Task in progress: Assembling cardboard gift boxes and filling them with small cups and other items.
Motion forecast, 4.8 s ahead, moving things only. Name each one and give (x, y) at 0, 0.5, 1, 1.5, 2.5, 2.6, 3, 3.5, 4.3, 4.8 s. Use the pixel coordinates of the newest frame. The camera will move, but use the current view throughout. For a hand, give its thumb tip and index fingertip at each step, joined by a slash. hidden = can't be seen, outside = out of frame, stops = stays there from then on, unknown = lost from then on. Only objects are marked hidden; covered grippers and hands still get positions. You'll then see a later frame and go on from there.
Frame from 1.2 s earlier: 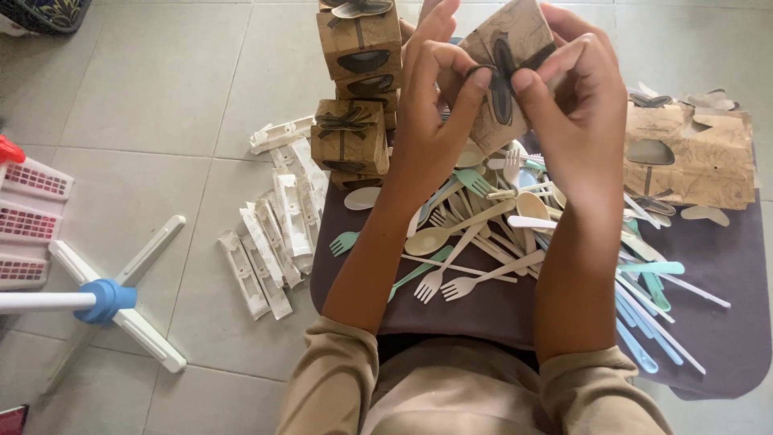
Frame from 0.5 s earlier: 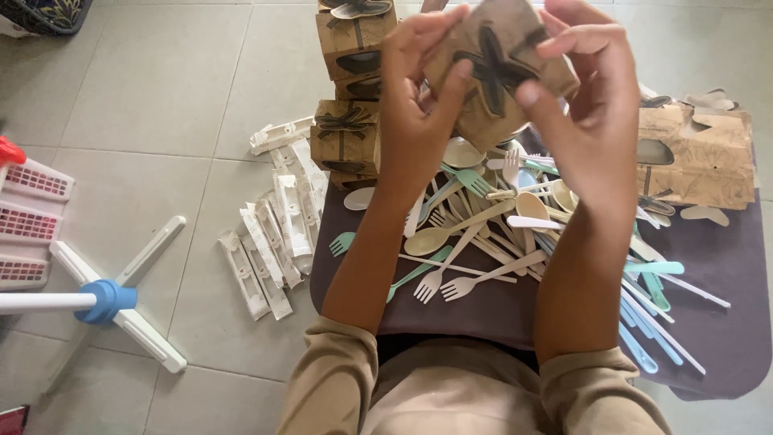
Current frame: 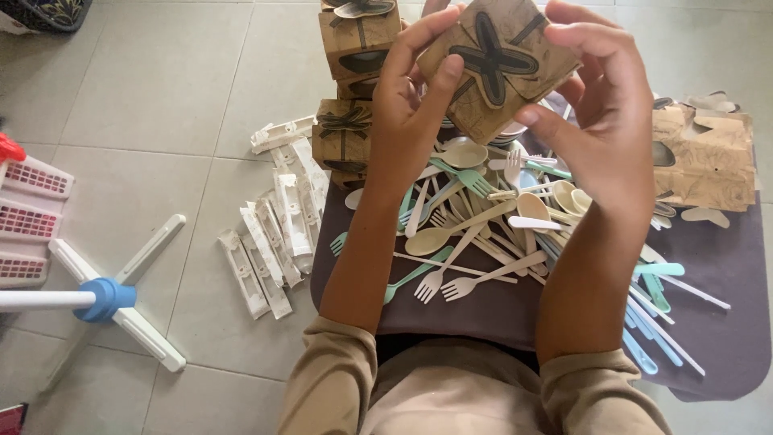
assembled brown cardboard gift box with bow top: (495, 66) (503, 59) (383, 120) (351, 127) stops
flat brown cardboard gift box blank with window: (698, 155) (698, 155) (698, 155) (698, 155) (698, 155) (698, 155) (675, 153) (692, 153) (720, 41) (681, 59)
left hand: (457, 69)/(453, 22) (439, 70)/(432, 14) (283, 123)/(268, 103) (286, 125)/(290, 116) (479, 132)/(485, 86) (519, 158)/(535, 119) (547, 170)/(565, 137) (535, 169)/(554, 135) (517, 167)/(506, 56) (498, 153)/(484, 48)
right hand: (514, 116)/(552, 39) (480, 123)/(553, 11) (390, 172)/(419, 68) (363, 166)/(364, 95) (696, 123)/(752, 84) (709, 151)/(759, 132) (668, 166)/(725, 160) (713, 161)/(748, 151) (714, 60)/(769, 30) (718, 54)/(768, 27)

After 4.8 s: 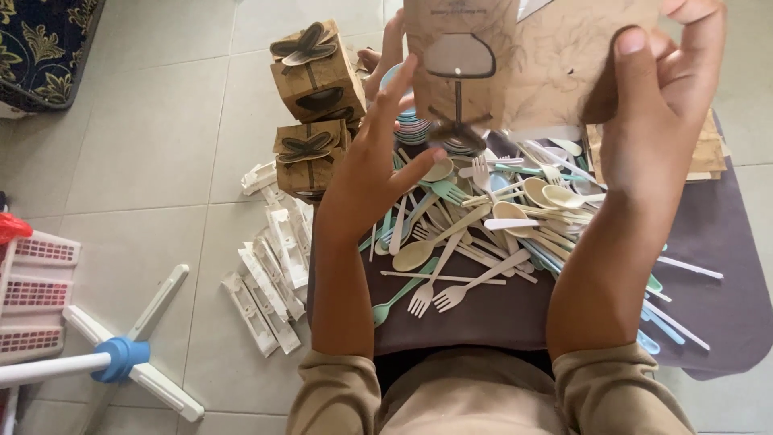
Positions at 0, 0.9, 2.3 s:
flat brown cardboard gift box blank with window: (529, 63) (528, 77) (505, 78)
left hand: (445, 158)/(411, 65) (446, 153)/(443, 86) (408, 147)/(402, 74)
right hand: (626, 38)/(662, 7) (606, 35)/(644, 10) (603, 44)/(641, 10)

